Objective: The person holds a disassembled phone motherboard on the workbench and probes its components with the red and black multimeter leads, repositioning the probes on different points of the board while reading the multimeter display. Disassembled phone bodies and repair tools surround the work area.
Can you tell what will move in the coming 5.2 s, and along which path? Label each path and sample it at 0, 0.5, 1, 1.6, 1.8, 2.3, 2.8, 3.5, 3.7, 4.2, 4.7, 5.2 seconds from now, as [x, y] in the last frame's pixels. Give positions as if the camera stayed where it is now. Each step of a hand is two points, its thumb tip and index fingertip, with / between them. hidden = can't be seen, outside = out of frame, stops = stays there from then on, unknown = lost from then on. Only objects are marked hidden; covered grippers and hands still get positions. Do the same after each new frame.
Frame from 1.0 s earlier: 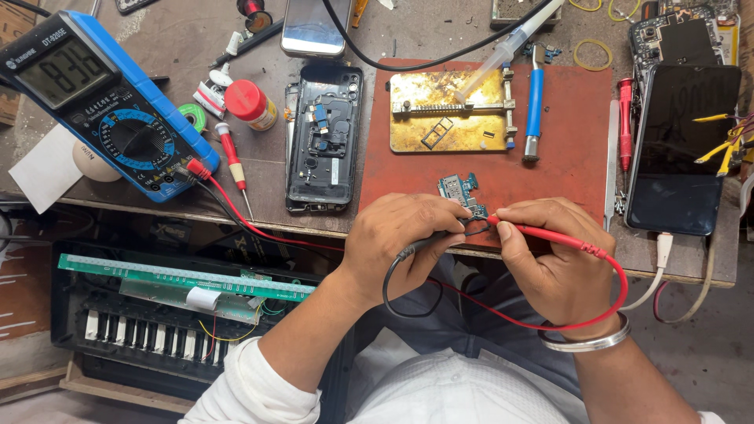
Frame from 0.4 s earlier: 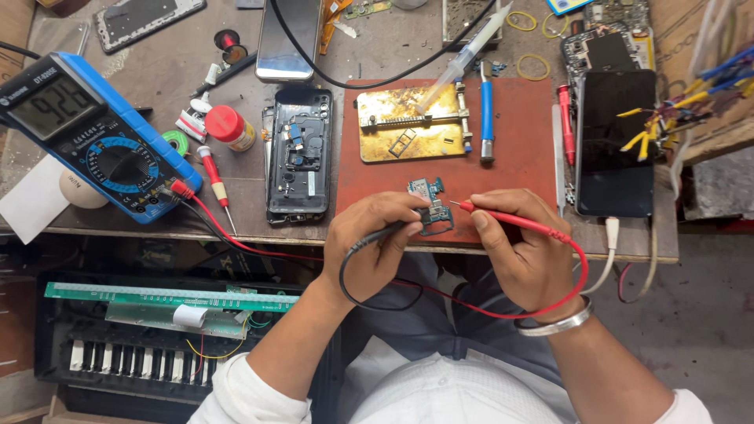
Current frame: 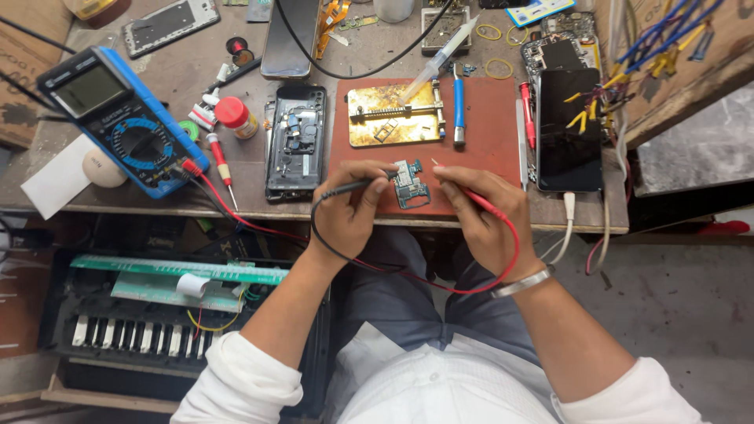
red multimeter probe: [474, 197] [478, 186] [445, 187] [482, 189] [462, 199] [484, 203] [481, 212] [493, 214] [490, 214] [495, 211] [476, 224] [475, 224]
black multimeter probe: [353, 186] [348, 159] [350, 157] [364, 196] [371, 215] [377, 235] [375, 240] [354, 224] [354, 224] [371, 225] [375, 232] [378, 233]
left hand: [384, 179]/[379, 176] [375, 152]/[371, 150] [381, 153]/[378, 151] [394, 192]/[390, 186] [403, 209]/[394, 202] [406, 227]/[397, 217] [404, 231]/[396, 218] [385, 217]/[372, 206] [384, 215]/[370, 204] [408, 222]/[394, 209] [406, 224]/[393, 216] [408, 224]/[397, 216]
right hand: [448, 186]/[443, 169] [444, 167]/[441, 155] [409, 189]/[426, 161] [437, 188]/[441, 166] [430, 208]/[435, 181] [457, 185]/[452, 162] [456, 197]/[456, 177] [465, 199]/[480, 183] [459, 197]/[469, 186] [459, 199]/[461, 187] [439, 218]/[436, 205] [439, 219]/[437, 207]

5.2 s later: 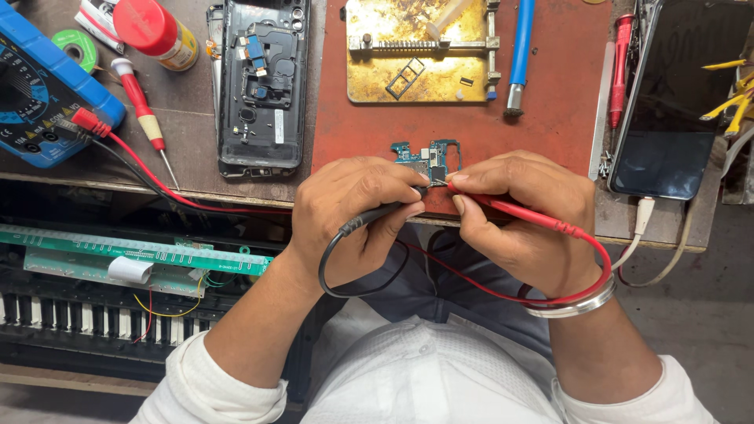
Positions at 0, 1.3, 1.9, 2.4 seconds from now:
black multimeter probe: [382, 212] [380, 207] [382, 194] [381, 195]

